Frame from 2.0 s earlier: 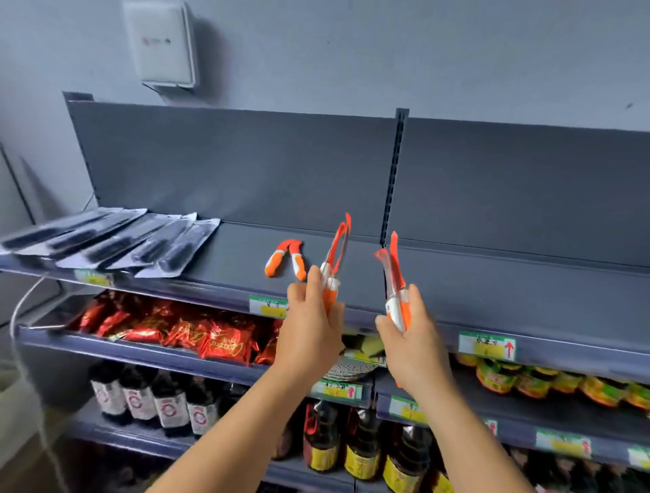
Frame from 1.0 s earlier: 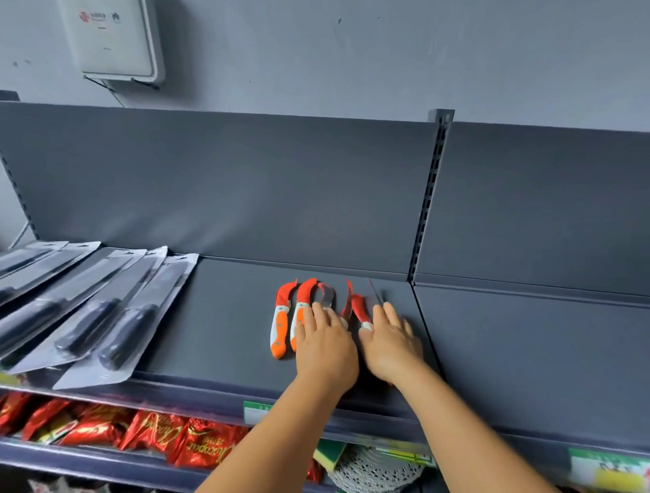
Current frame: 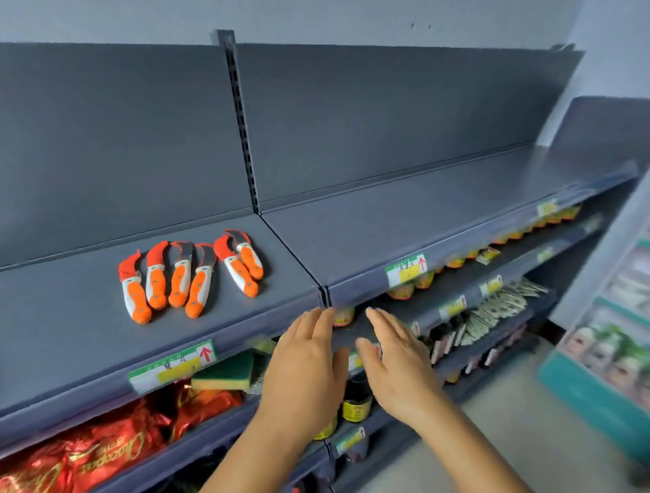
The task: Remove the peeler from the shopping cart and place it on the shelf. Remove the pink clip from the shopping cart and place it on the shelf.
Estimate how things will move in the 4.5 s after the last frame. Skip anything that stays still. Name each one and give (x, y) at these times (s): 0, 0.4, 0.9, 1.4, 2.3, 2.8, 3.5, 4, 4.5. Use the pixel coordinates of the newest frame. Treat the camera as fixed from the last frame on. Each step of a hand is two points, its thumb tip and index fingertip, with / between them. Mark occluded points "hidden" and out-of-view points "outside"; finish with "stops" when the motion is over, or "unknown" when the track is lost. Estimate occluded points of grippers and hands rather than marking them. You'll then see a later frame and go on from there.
left hand: (348, 339)/(337, 295) (497, 458)/(480, 405) outside outside outside outside outside outside outside
right hand: (361, 331)/(367, 298) (522, 458)/(531, 430) outside outside outside outside outside outside outside

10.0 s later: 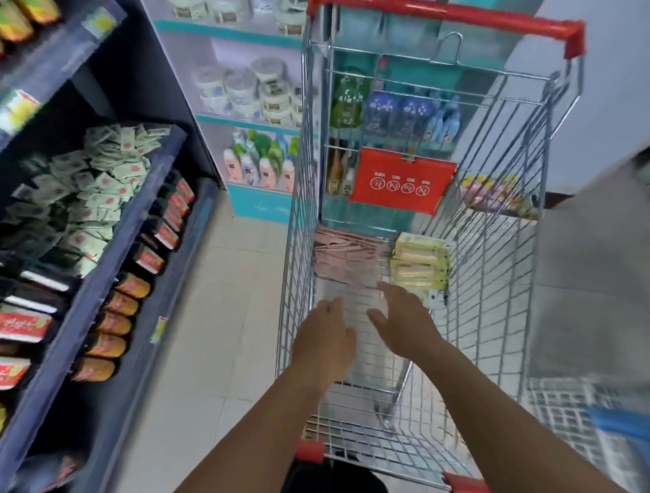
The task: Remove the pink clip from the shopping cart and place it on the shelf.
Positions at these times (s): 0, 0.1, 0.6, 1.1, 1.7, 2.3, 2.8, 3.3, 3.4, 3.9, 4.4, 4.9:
bunch of pink clip-like sheathed knives: hidden hidden hidden (331, 262) (331, 270) (332, 271) (333, 272) (338, 261) (343, 250) (225, 193) outside hidden
bunch of pink clip-like sheathed knives: hidden hidden hidden hidden (346, 267) (344, 270) (346, 271) (359, 262) (359, 252) (278, 181) outside hidden
left hand: (351, 319)/(341, 286) (348, 307)/(338, 276) (346, 287)/(336, 264) (357, 280)/(354, 260) (352, 284)/(330, 276) (345, 271)/(335, 278) (339, 281)/(335, 288) (342, 281)/(332, 277) (346, 270)/(342, 268) (242, 207)/(238, 215) outside unknown
right hand: (369, 306)/(378, 278) (368, 292)/(378, 266) (370, 270)/(373, 250) (361, 266)/(354, 251) (353, 266)/(356, 255) (347, 270)/(357, 278) (356, 273)/(359, 280) (369, 264)/(371, 271) (368, 253)/(368, 259) (283, 203)/(274, 202) outside unknown

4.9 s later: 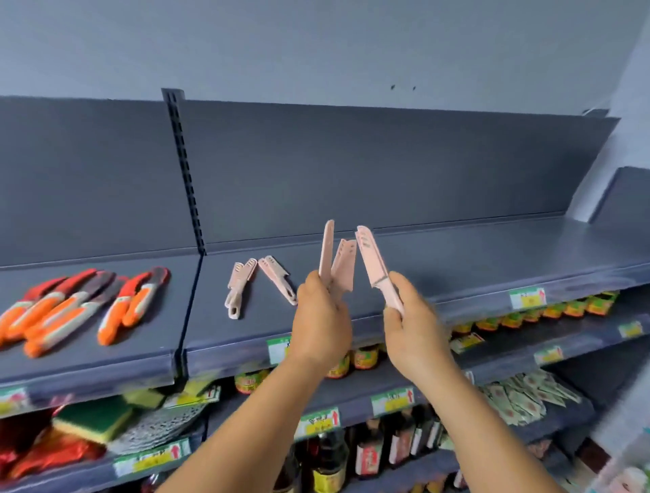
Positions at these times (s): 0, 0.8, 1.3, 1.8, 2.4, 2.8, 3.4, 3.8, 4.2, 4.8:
bunch of pink clip-like sheathed knives: (335, 266) (307, 265) (306, 261) (304, 282) stops
bunch of pink clip-like sheathed knives: (377, 270) (334, 264) (333, 260) (342, 268) stops
left hand: (332, 298)/(334, 285) (323, 278)/(314, 261) (327, 276)/(320, 250) (372, 391)/(364, 345) outside outside outside outside outside outside
right hand: (392, 301)/(390, 264) (337, 271)/(338, 258) (334, 266)/(339, 245) (386, 392)/(400, 346) outside outside outside outside outside outside

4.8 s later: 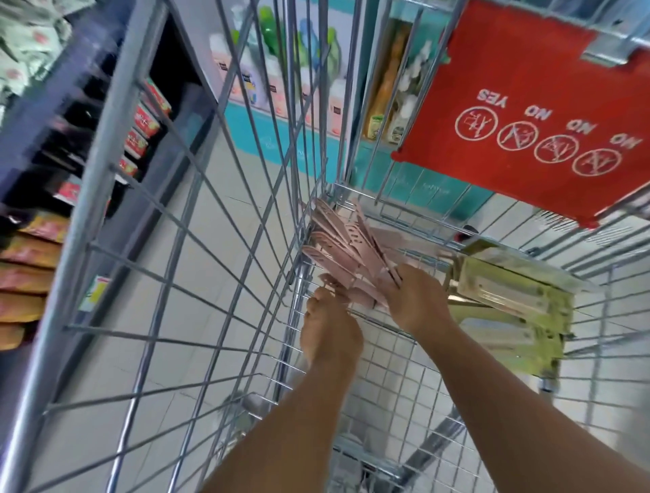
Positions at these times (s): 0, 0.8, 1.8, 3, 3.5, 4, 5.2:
pink clip-like sheathed knife: (333, 285) (311, 287) (351, 280) hidden hidden hidden hidden
bunch of pink clip-like sheathed knives: (364, 249) (374, 263) (383, 270) hidden hidden hidden hidden
left hand: (334, 312)/(324, 296) (322, 314)/(331, 329) (355, 298)/(358, 304) unknown
right hand: (380, 272)/(390, 282) (401, 290)/(402, 286) (389, 303)/(387, 298) unknown

